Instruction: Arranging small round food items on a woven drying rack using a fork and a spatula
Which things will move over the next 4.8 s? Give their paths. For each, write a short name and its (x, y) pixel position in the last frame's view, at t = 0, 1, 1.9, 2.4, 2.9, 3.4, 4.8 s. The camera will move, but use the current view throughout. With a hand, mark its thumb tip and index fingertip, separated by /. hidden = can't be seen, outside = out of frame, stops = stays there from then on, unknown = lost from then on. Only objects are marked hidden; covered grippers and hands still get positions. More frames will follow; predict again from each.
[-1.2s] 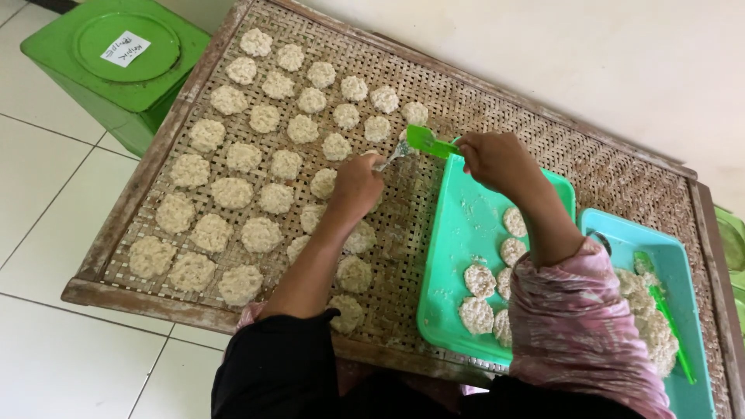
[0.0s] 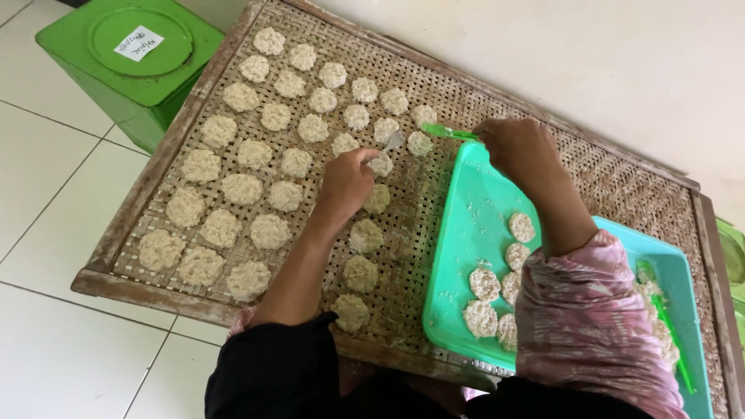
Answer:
metal fork: (383, 150) (382, 151) (381, 153) (381, 151) (381, 152) (381, 154) (424, 217)
green plastic spatula: (452, 134) (458, 137) (446, 147) (447, 148) (444, 133) (457, 133) (557, 221)
left hand: (367, 173)/(382, 157) (366, 172)/(380, 157) (367, 172)/(380, 157) (366, 173)/(381, 160) (364, 172)/(375, 155) (364, 174)/(378, 161) (394, 242)/(411, 221)
right hand: (487, 138)/(480, 136) (485, 138)/(479, 138) (475, 152)/(467, 146) (473, 151)/(466, 146) (469, 138)/(462, 136) (485, 139)/(475, 135) (620, 254)/(603, 226)

